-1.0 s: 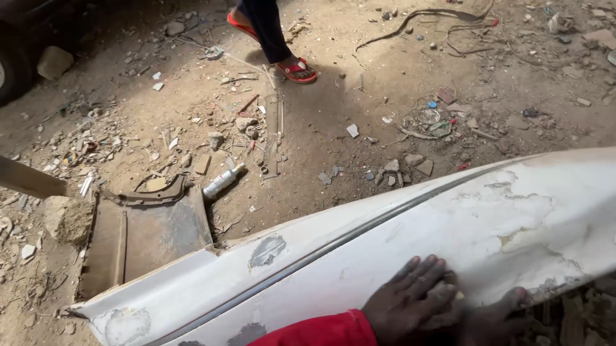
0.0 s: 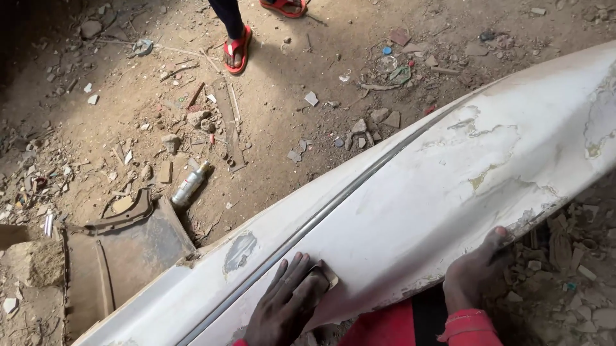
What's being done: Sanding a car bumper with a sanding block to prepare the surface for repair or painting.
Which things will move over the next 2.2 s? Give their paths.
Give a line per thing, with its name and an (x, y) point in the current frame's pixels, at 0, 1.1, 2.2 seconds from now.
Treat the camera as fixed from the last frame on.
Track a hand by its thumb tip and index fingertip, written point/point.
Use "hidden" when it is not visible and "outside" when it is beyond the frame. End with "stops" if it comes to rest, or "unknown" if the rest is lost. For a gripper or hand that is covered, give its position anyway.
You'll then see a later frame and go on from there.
small sanding block: (323, 278) (398, 183) (347, 228)
left hand: (312, 292)/(319, 277) (394, 194)/(395, 166) (337, 249)/(339, 221)
right hand: (501, 233)/(506, 244) (498, 226)/(488, 242) (500, 230)/(505, 239)

